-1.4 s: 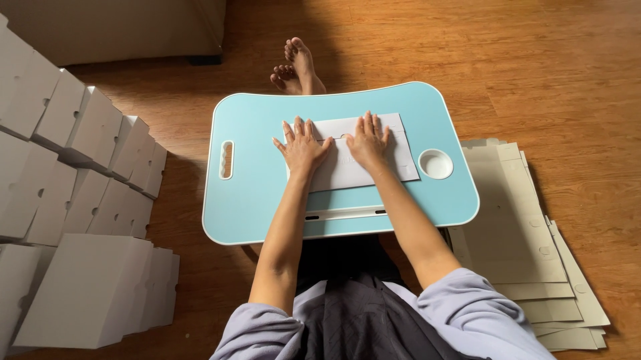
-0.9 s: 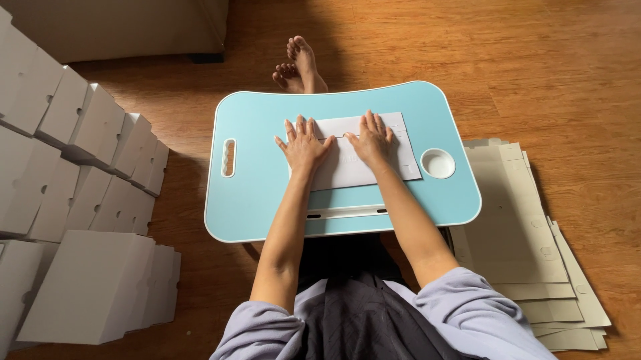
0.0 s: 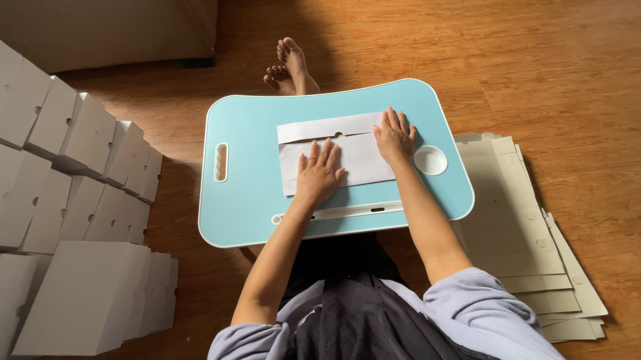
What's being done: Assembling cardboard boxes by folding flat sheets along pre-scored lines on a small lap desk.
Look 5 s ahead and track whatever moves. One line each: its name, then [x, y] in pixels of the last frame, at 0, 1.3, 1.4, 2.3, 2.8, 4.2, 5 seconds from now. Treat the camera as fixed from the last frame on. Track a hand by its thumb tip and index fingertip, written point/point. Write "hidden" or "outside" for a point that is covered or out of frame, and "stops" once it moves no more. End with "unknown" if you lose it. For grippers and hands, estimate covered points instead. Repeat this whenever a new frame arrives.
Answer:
left hand: [343, 168]/[337, 147] [317, 183]/[304, 161] [315, 182]/[295, 157] [291, 179]/[266, 152] [287, 226]/[302, 225] [318, 234]/[307, 207] [301, 235]/[309, 237]
right hand: [375, 127]/[385, 114] [374, 142]/[384, 123] [378, 138]/[387, 120] [405, 143]/[409, 124] [422, 217]/[408, 216] [399, 210]/[408, 191] [425, 215]/[419, 213]

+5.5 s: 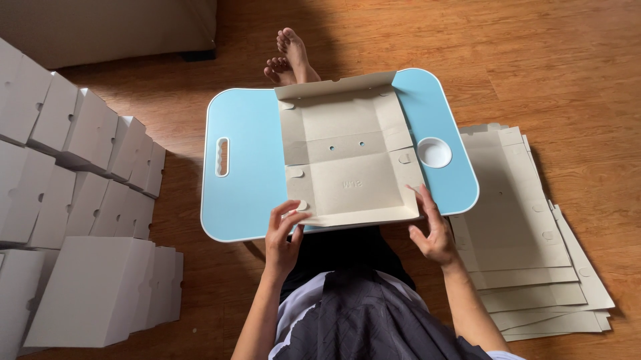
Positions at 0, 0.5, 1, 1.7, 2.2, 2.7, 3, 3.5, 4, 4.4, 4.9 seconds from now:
white and tan cardboard box blank: [348, 150] [352, 149] [352, 152] [354, 150] [352, 148] [344, 141] [339, 140] stops
left hand: [301, 220]/[310, 212] [303, 219]/[286, 198] [308, 227]/[306, 235] [318, 221]/[315, 207] [331, 231]/[337, 221] [357, 238]/[362, 212] [365, 241]/[377, 204] [364, 239]/[380, 204] [363, 237]/[379, 204] [362, 230]/[380, 204] [367, 240]/[379, 202]
right hand: [409, 227]/[420, 183] [404, 221]/[390, 212] [403, 221]/[390, 215] [402, 222]/[387, 216] [399, 223]/[384, 216] [381, 229]/[380, 203] [383, 226]/[381, 201] [414, 182]/[418, 161] [377, 171]/[371, 158] [364, 162]/[361, 154] [365, 146]/[359, 144]

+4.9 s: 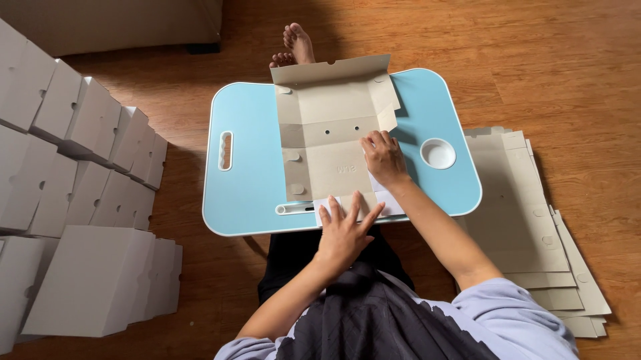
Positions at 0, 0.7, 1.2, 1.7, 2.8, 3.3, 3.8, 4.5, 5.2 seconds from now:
white and tan cardboard box blank: [340, 139] [343, 140] [343, 138] [344, 139] [344, 140] [348, 166] [349, 179] stops
left hand: [368, 239]/[382, 202] [309, 184]/[286, 159] [326, 187]/[333, 171] [325, 186]/[324, 167] [343, 150]/[328, 129] [344, 181]/[328, 156] [346, 195]/[332, 168] [308, 127]/[308, 109] [311, 136]/[316, 127]
right hand: [369, 145]/[363, 143] [370, 145]/[366, 144] [369, 145]/[365, 144] [368, 146]/[379, 111] [366, 145]/[361, 128] [364, 134]/[362, 130] [341, 125]/[341, 109] [342, 123]/[341, 107] [396, 108]/[394, 103]

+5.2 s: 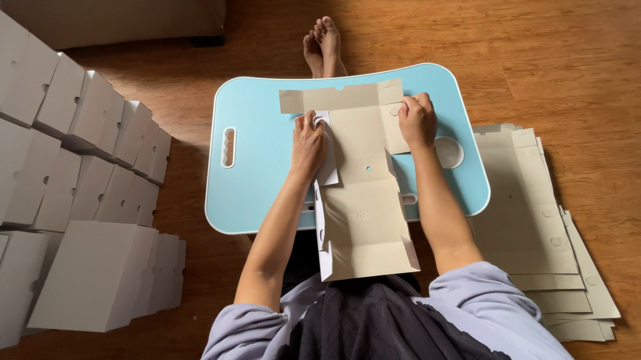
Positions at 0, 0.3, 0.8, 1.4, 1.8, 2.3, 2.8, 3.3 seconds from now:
left hand: [316, 134]/[322, 125] [316, 134]/[320, 127] [317, 134]/[320, 126] [312, 134]/[302, 113] [316, 131]/[294, 100] [325, 130]/[316, 108] [326, 127]/[315, 107] [331, 118]/[321, 98]
right hand: [405, 105]/[403, 100] [407, 100]/[403, 91] [368, 119]/[364, 107] [363, 124]/[360, 114] [362, 124]/[359, 115] [361, 124]/[358, 107] [358, 120]/[360, 102] [359, 115]/[362, 104]

